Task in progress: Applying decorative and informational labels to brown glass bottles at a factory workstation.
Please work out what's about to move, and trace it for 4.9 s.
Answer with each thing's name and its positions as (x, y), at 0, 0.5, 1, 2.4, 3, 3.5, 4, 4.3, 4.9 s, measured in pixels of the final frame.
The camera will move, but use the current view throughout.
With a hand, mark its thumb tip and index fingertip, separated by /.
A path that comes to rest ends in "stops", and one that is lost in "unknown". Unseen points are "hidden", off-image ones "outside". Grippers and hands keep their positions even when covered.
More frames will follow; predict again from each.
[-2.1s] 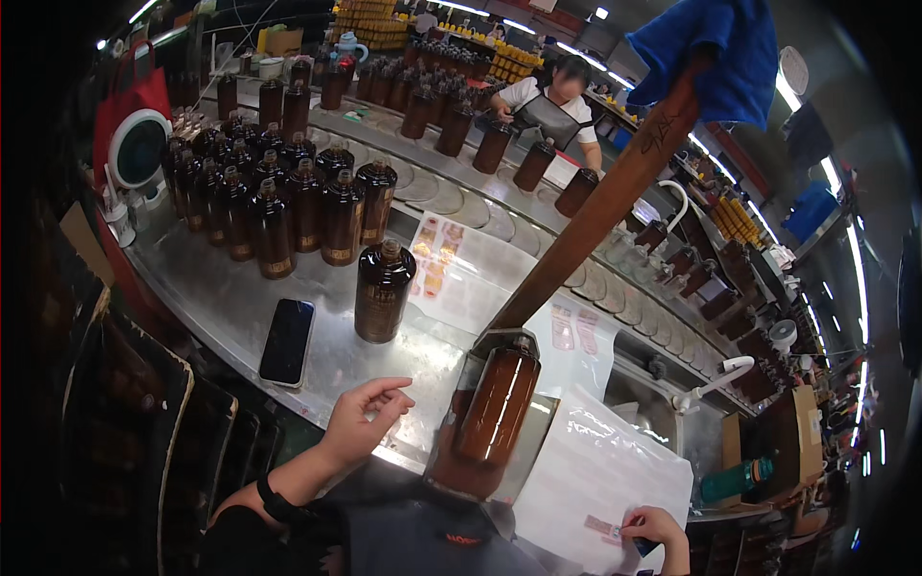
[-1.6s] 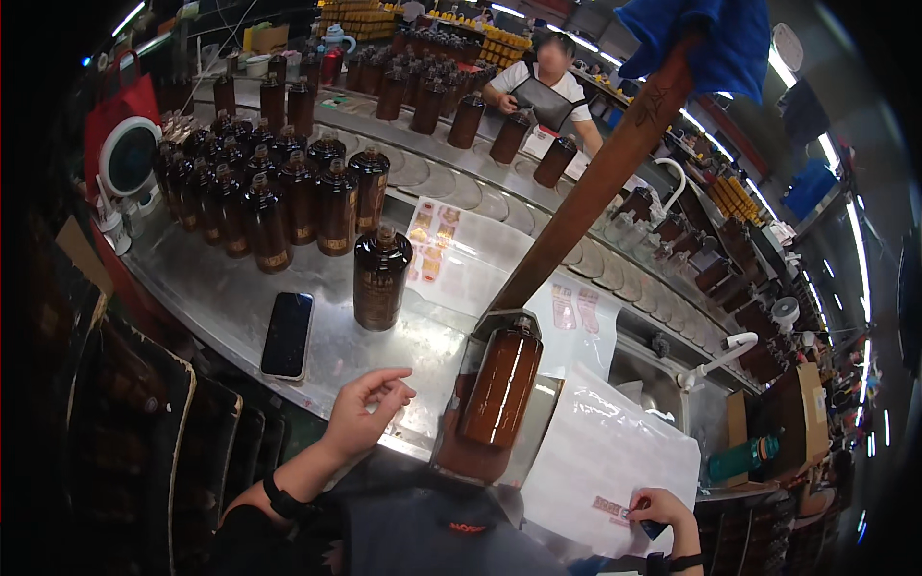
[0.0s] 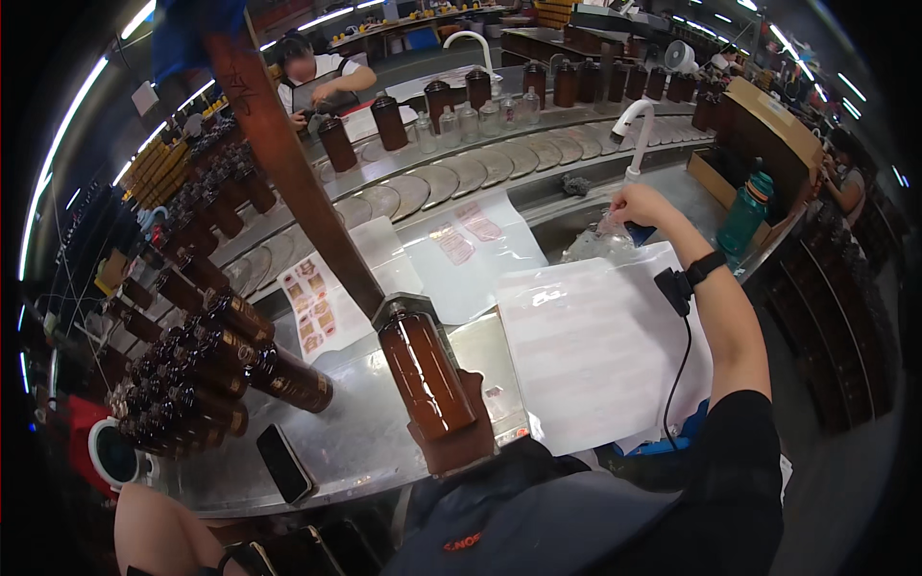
brown glass bottle: (425, 372) (425, 372) (425, 372) (436, 384) (444, 388) (412, 380) (422, 376) stops
gold label strip with round green seal: (608, 226) (567, 255) (483, 362) (524, 401) (511, 417) (468, 452) (458, 438) (449, 413) (443, 412)
blue squeegee card: (640, 232) (620, 275) (563, 358) hidden (581, 417) (539, 447) (534, 428) (528, 402) (522, 402)
right hand: (613, 224)/(614, 215) (577, 255)/(566, 247) (517, 352)/(486, 352) (538, 399)/(524, 397) (537, 403)/(524, 400) (493, 440)/(477, 438) (488, 430)/(485, 421) (478, 403)/(486, 397) (468, 401)/(481, 399)

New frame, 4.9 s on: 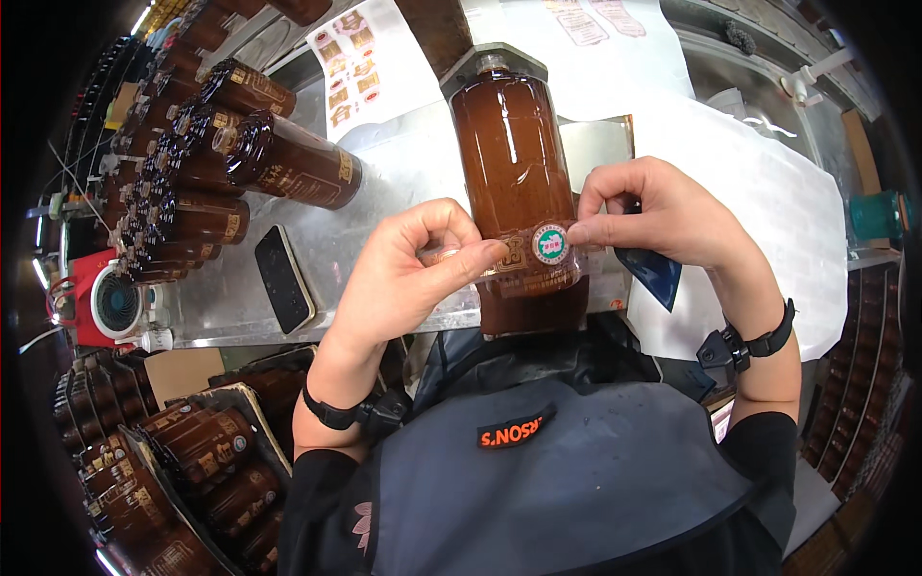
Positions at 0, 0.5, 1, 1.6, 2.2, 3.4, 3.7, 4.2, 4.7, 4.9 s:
left hand: (495, 254)/(474, 264) (495, 246)/(478, 256) (493, 243)/(478, 253) (492, 240)/(479, 250) (490, 241)/(478, 247) (539, 247)/(459, 142) (531, 245)/(459, 144) (538, 237)/(491, 145) (542, 235)/(505, 151) (534, 230)/(499, 150)
right hand: (576, 240)/(592, 241) (572, 236)/(586, 239) (573, 234)/(587, 240) (570, 233)/(587, 239) (567, 233)/(585, 239) (593, 231)/(603, 235) (583, 229)/(594, 235) (577, 237)/(589, 239) stops

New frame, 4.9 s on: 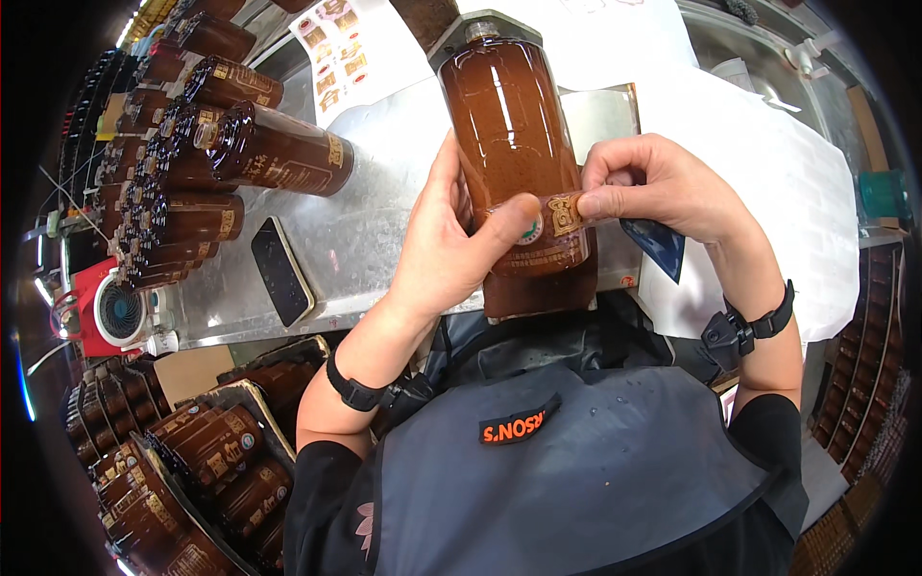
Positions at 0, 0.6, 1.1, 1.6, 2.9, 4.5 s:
blue squeegee card: (657, 246) (651, 250) (667, 273) (650, 266) (600, 192) (643, 265)
left hand: (535, 206)/(494, 123) (540, 235)/(448, 118) (548, 226)/(464, 109) (548, 229)/(487, 113) (531, 264)/(432, 106) (535, 272)/(464, 132)
right hand: (580, 206)/(591, 210) (575, 211)/(594, 218) (596, 210)/(596, 217) (584, 207)/(588, 218) (604, 201)/(595, 159) (638, 256)/(631, 215)

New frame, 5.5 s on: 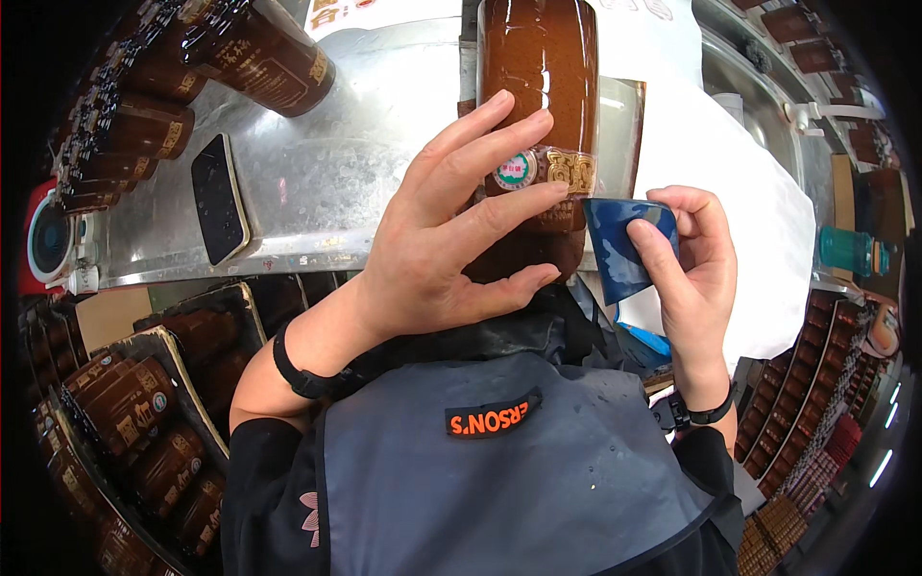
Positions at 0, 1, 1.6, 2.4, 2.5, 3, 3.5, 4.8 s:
gold label strip with round green seal: (533, 168) (551, 172) (529, 167) (543, 169) (540, 169) (536, 169) (550, 170) (556, 175)
blue squeegee card: (628, 245) (619, 263) (599, 209) (586, 275) (613, 243) (600, 280) (624, 268) (687, 178)
left hand: (530, 264)/(567, 193) (541, 287)/(583, 227) (533, 229)/(521, 81) (537, 204)/(525, 68) (540, 205)/(525, 64) (528, 210)/(478, 64) (535, 215)/(511, 69) (553, 189)/(487, 66)
right hand: (634, 231)/(650, 195) (628, 242)/(634, 207) (634, 242)/(608, 201) (623, 303)/(587, 251) (641, 277)/(610, 216) (621, 290)/(594, 266) (619, 296)/(599, 241) (681, 182)/(686, 165)

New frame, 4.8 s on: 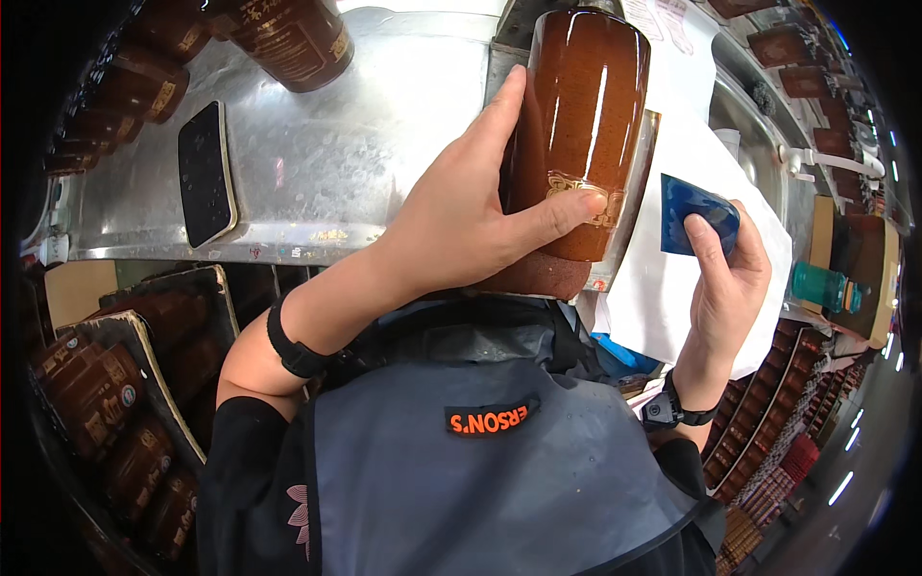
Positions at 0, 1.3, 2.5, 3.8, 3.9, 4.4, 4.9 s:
gold label strip with round green seal: (579, 197) (578, 198) (589, 199) (599, 196) (583, 201) (572, 194) (570, 194)
blue squeegee card: (694, 216) (672, 226) (573, 324) (579, 243) (596, 264) (564, 279) (699, 148)
left hand: (576, 212)/(526, 75) (581, 195)/(546, 80) (569, 264)/(533, 68) (556, 230)/(545, 83) (556, 233)/(545, 83) (531, 239)/(528, 90) (563, 235)/(561, 69)
right hand: (689, 219)/(694, 203) (662, 233)/(671, 210) (599, 353)/(574, 295) (637, 257)/(612, 191) (618, 268)/(594, 223) (613, 301)/(579, 276) (664, 189)/(662, 165)

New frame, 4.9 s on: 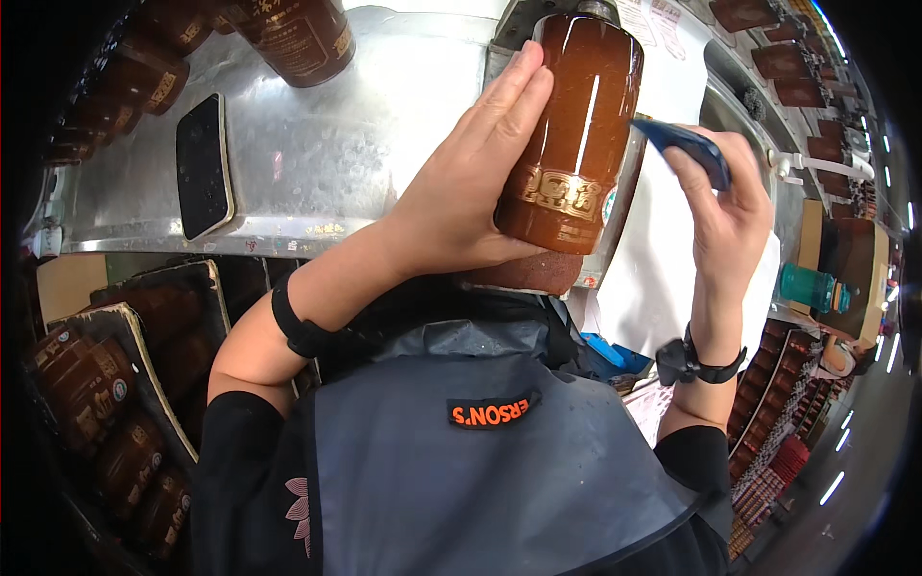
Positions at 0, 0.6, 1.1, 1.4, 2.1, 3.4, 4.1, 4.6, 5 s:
brown glass bottle: (573, 130) (570, 129) (572, 132) (570, 132) (563, 134) (575, 146) (571, 149) (550, 144) (536, 138)
gold label strip with round green seal: (562, 193) (567, 192) (572, 196) (563, 199) (556, 202) (573, 221) (567, 226) (545, 220) (523, 213)
blue squeegee card: (686, 150) (662, 175) (579, 254) (617, 223) (622, 233) outside outside (735, 92) (738, 178)
small gold and red label: hidden hidden hidden hidden hidden outside outside (704, 44) (713, 145)
left hand: (555, 233)/(557, 74) (537, 239)/(518, 78) (540, 238)/(524, 75) (540, 237)/(528, 76) (533, 241)/(520, 75) (559, 284)/(525, 93) (550, 283)/(521, 91) (530, 278)/(515, 86) (514, 264)/(492, 85)
right hand: (652, 188)/(651, 166) (633, 233)/(616, 191) (615, 270)/(596, 225) (629, 257)/(624, 202) (639, 231)/(639, 189) outside outside (719, 44)/(709, 41) (732, 148)/(742, 143)

